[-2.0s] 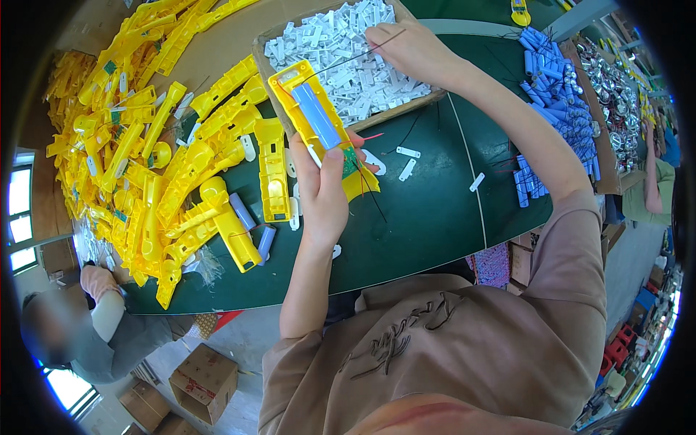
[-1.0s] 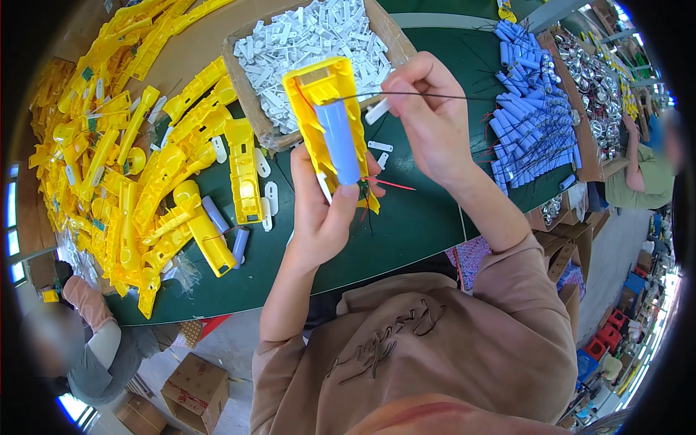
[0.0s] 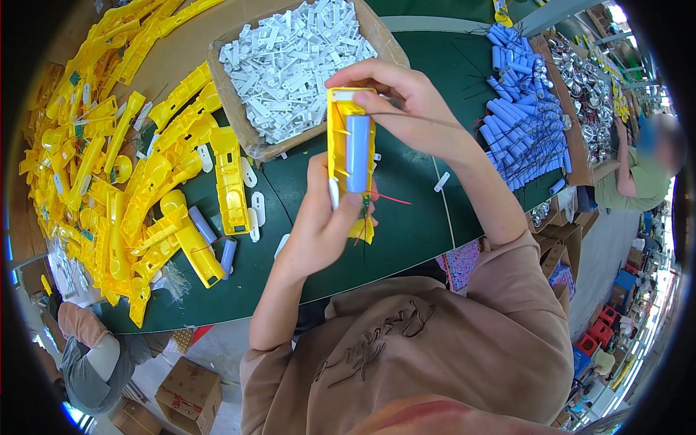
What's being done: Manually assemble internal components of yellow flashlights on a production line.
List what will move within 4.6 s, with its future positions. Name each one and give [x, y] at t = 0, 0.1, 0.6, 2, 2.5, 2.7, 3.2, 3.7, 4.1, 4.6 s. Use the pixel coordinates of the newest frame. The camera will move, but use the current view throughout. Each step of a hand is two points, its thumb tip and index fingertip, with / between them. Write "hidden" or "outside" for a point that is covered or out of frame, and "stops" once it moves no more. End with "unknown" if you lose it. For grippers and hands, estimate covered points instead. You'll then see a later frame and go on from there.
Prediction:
yellow flashlight housing with circuit board: hidden hidden hidden [89, 82] [277, 95] [309, 133] [150, 110] [267, 136] [333, 146] [319, 172]
white wired plastic part: hidden hidden hidden hidden hidden [313, 302] [332, 302] [356, 124] [378, 184] [391, 221]
left hand: [351, 190]/[349, 155] [352, 185]/[352, 154] [352, 183]/[352, 146] [61, 97]/[66, 81] [190, 210]/[194, 178] [169, 187]/[189, 122] [71, 227]/[177, 60] [244, 188]/[262, 154] [335, 195]/[310, 176] [302, 178]/[330, 181]
right hand: [355, 103]/[337, 67] [365, 107]/[342, 70] [388, 149]/[360, 68] [349, 3]/outside [290, 20]/[285, 16] [262, 130]/[261, 54] [342, 286]/[289, 266] [361, 105]/[336, 125] [377, 76]/[356, 77] [438, 90]/[418, 71]

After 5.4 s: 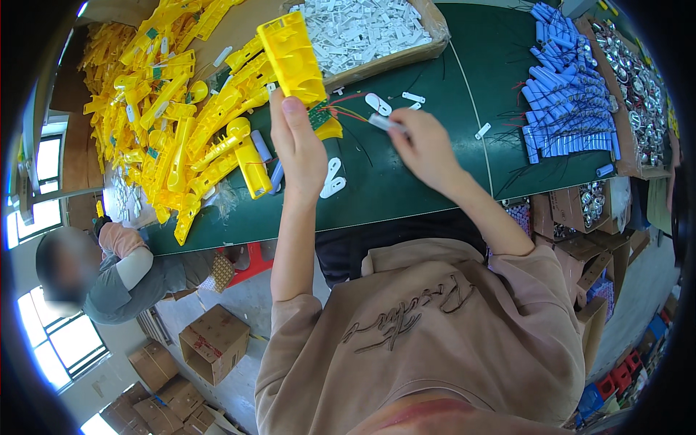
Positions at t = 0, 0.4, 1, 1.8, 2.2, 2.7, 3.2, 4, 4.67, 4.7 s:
yellow flashlight housing with circuit board: [299, 71] [326, 74] [414, 120] [375, 85] [365, 79] [353, 82] [348, 84] [346, 53] [342, 73] [344, 72]
white wired plastic part: [386, 124] [438, 51] [414, 76] hidden hidden hidden hidden hidden hidden hidden
left hand: [282, 97]/[306, 88] [317, 100]/[329, 91] [392, 130]/[398, 127] [355, 102]/[352, 75] [365, 103]/[355, 75] [356, 110]/[342, 81] [356, 111]/[339, 83] [356, 72]/[345, 52] [345, 94]/[335, 65] [348, 95]/[337, 66]
right hand: [392, 133]/[394, 120] [444, 43]/[419, 29] [441, 37]/[406, 39] [396, 73]/[384, 51] [388, 89]/[389, 87] [378, 98]/[382, 98] [369, 97]/[378, 97] [371, 96]/[372, 89] [528, 54]/[526, 43] [524, 53]/[522, 42]

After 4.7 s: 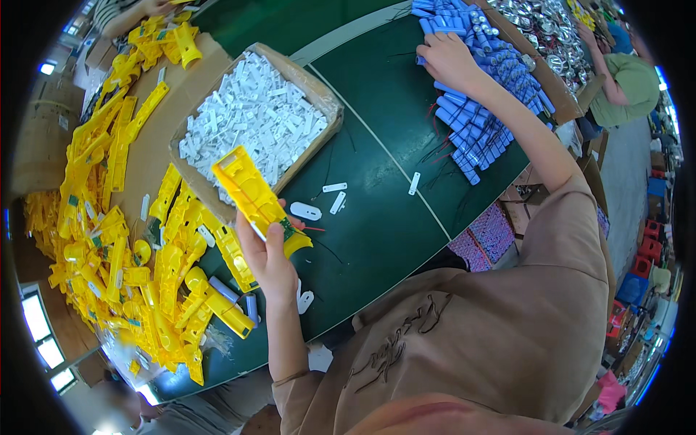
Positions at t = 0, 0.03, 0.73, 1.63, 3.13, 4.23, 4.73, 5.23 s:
yellow flashlight housing with circuit board: [258, 201] [259, 199] [274, 192] [266, 198] [275, 195] stops
blue cylindrical battery with wires: [426, 60] [421, 60] [279, 195] [266, 197] [276, 191] stops
small white plastic clip: hidden hidden hidden hidden hidden hidden [267, 78] [329, 144]
left hand: [272, 223]/[247, 194] [274, 223]/[250, 194] [293, 214]/[262, 183] [283, 217]/[259, 187] [286, 219]/[266, 191] stops
right hand: [427, 61]/[421, 50] [423, 63]/[417, 52] [271, 183]/[265, 170] [260, 187]/[239, 170] [272, 76]/[263, 73] [260, 92]/[255, 83] [269, 83]/[262, 77] [335, 152]/[330, 147]

